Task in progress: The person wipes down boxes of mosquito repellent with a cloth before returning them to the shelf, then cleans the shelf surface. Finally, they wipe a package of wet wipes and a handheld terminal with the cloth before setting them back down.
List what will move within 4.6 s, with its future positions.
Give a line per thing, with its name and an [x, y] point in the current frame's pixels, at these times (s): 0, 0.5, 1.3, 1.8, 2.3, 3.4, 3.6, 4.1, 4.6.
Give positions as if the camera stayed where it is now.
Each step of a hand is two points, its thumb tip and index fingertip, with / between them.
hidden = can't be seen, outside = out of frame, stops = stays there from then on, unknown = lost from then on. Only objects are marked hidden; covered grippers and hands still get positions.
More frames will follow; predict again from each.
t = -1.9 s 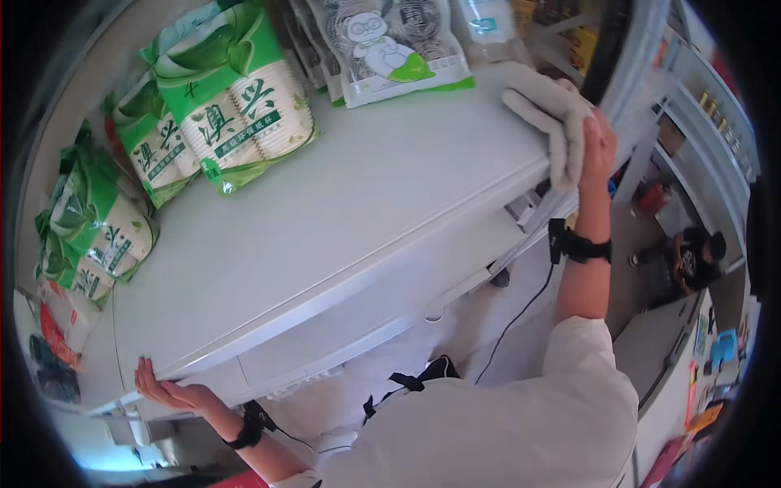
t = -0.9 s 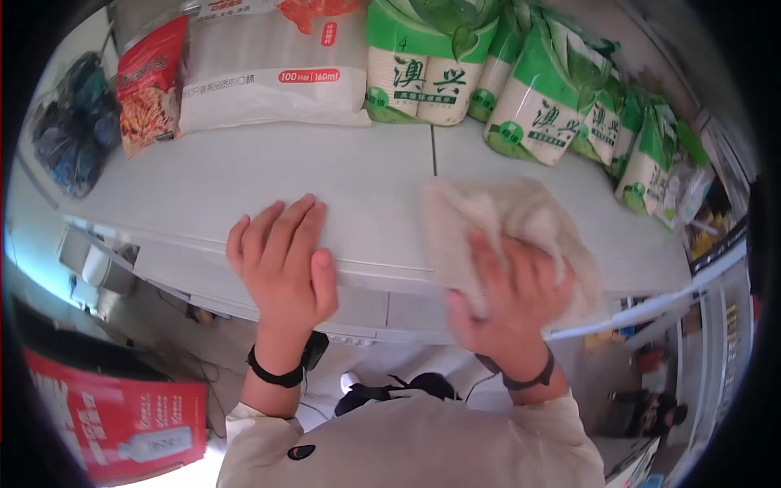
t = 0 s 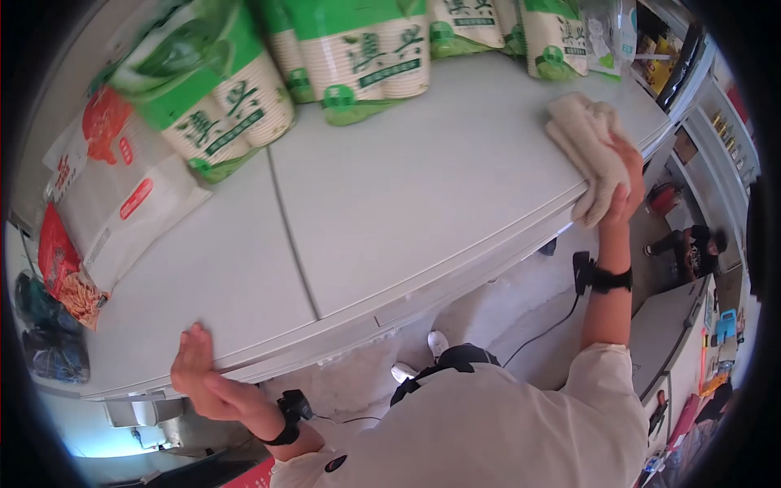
beige cleaning cloth: [588, 149] [644, 137] [282, 283] [126, 358] [171, 337] [529, 153] [291, 253] [112, 375] [177, 374]
left hand: [208, 372]/[197, 331] [177, 354]/[185, 336] [156, 389]/[139, 370] [120, 391]/[115, 368] [116, 401]/[112, 373] [114, 372]/[121, 364] [130, 379]/[119, 373] [143, 387]/[142, 379] [181, 407]/[168, 397]
right hand: [621, 184]/[610, 140] [667, 156]/[657, 137] [287, 337]/[312, 268] [121, 396]/[110, 371] [165, 399]/[156, 362] [540, 178]/[567, 170] [315, 295]/[337, 267] [120, 391]/[114, 379] [190, 392]/[181, 382]

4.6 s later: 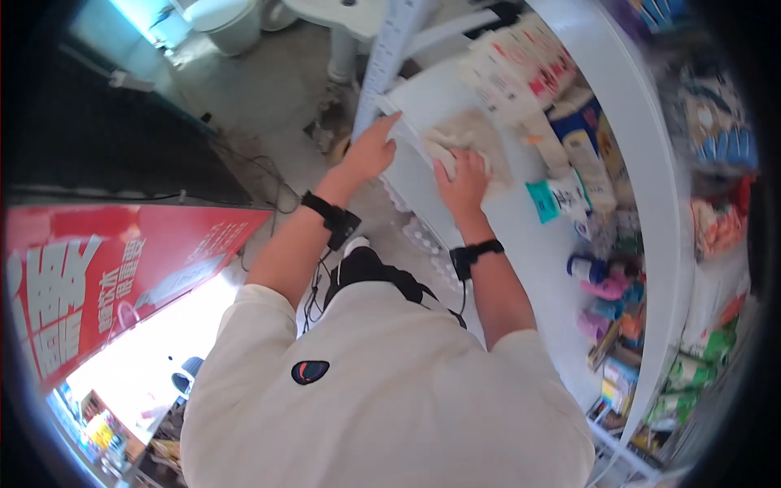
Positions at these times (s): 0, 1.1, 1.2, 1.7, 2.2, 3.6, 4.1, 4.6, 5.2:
beige cleaning cloth: [467, 144] [543, 276] [547, 298] [566, 370] [576, 393] [570, 467] [573, 464] [599, 440] [596, 432]
left hand: [389, 142]/[398, 113] [526, 270]/[537, 259] [530, 294]/[543, 286] [555, 369]/[567, 366] [571, 397]/[584, 394] [574, 464]/[575, 460] [583, 456]/[583, 452] [586, 428]/[596, 422] [588, 431]/[597, 424]
right hand: [434, 164]/[448, 146] [499, 291]/[517, 275] [510, 307]/[526, 295] [546, 370]/[561, 364] [561, 393]/[576, 389] [567, 478]/[569, 470] [573, 468]/[571, 463] [593, 441]/[599, 440] [588, 435]/[596, 431]

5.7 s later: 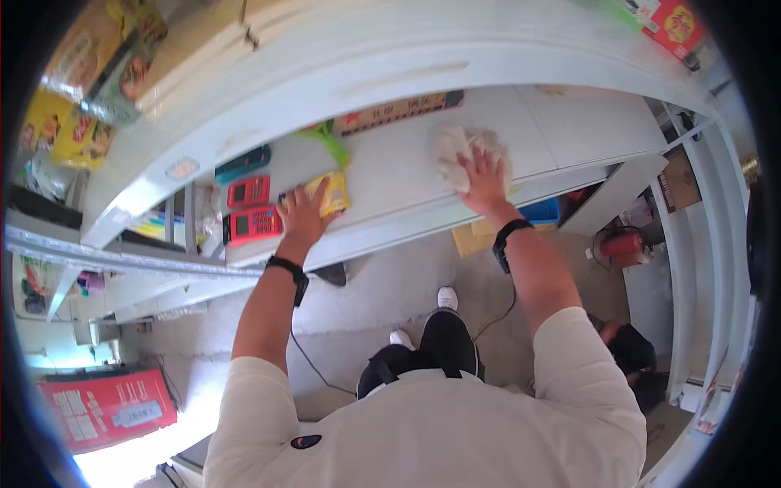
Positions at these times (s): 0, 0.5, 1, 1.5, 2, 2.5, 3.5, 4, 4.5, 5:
beige cleaning cloth: [469, 155] [474, 163] [446, 158] [497, 156] [534, 163] [474, 209] [315, 391] [472, 282] [522, 241] [549, 226]
yellow wet wipes pack: [320, 196] [390, 195] [411, 182] [438, 165] [496, 155] [421, 206] [284, 381] [413, 323] [422, 286] [374, 189]
left hand: [338, 215]/[326, 179] [376, 168]/[391, 164] [420, 150]/[438, 131] [424, 149]/[447, 133] [498, 167]/[486, 136] [408, 219]/[409, 182] [260, 373]/[278, 339] [374, 309]/[408, 276] [390, 271]/[410, 252] [369, 191]/[366, 161]
right hand: [460, 192]/[460, 156] [473, 176]/[466, 158] [473, 205]/[455, 153] [501, 226]/[500, 144] [539, 182]/[533, 124] [468, 251]/[479, 168] [336, 419]/[327, 379] [491, 274]/[474, 253] [549, 213]/[529, 206] [573, 213]/[558, 205]

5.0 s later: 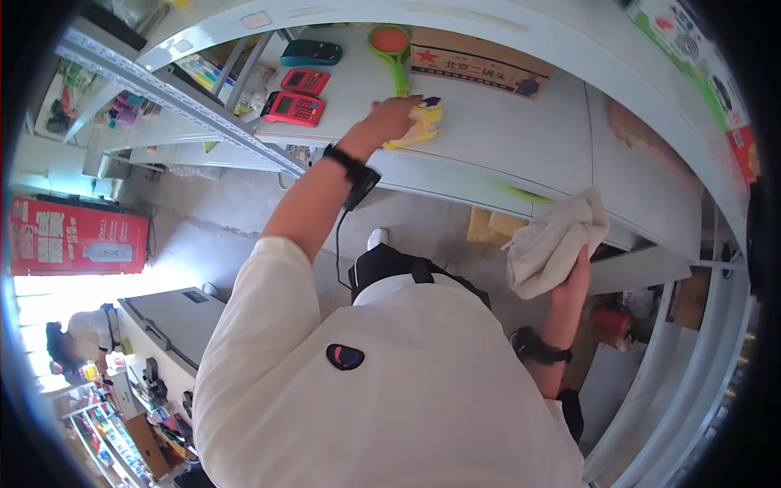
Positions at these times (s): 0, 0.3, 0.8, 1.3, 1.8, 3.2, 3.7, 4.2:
beige cleaning cloth: [555, 242] [541, 227] [487, 176] [425, 149] [354, 128] [482, 251] [339, 205] [297, 197]
yellow wet wipes pack: [416, 123] [414, 101] [396, 105] stops
large red and black handheld terminal: [293, 109] [293, 109] [300, 109] [306, 100] [390, 83] [439, 207] [311, 197] [247, 218]
left hand: [410, 123]/[421, 97] [411, 96]/[427, 76] [292, 131]/[311, 89] [305, 97]/[309, 75] [354, 115]/[389, 116] [447, 255]/[415, 188] [280, 220]/[292, 152] [228, 237]/[247, 170]
right hand: [583, 241]/[573, 228] [570, 224]/[562, 212] [515, 154]/[509, 146] [443, 130]/[450, 122] [359, 184]/[364, 137] [470, 258]/[498, 214] [320, 208]/[372, 163] [275, 203]/[313, 166]

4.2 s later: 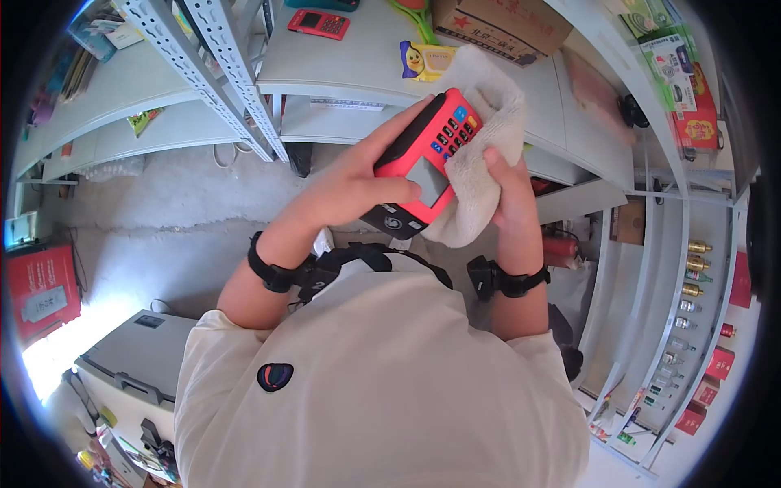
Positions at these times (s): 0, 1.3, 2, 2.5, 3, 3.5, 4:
beige cleaning cloth: [491, 140] [590, 206] [567, 241] [554, 265] [529, 227] [536, 191] [535, 180]
large red and black handheld terminal: [425, 165] [604, 227] [595, 224] [544, 277] [523, 274] [445, 158] [326, 51]
left hand: [420, 190]/[427, 101] [580, 233]/[592, 180] [590, 218]/[581, 167] [518, 293]/[538, 231] [511, 278]/[475, 197] [430, 133]/[399, 123] [316, 37]/[280, 52]
right hand: [484, 145]/[485, 111] [582, 218]/[601, 189] [571, 239]/[575, 215] [547, 284]/[556, 233] [539, 236]/[522, 190] [552, 180]/[548, 164] [554, 171]/[556, 161]

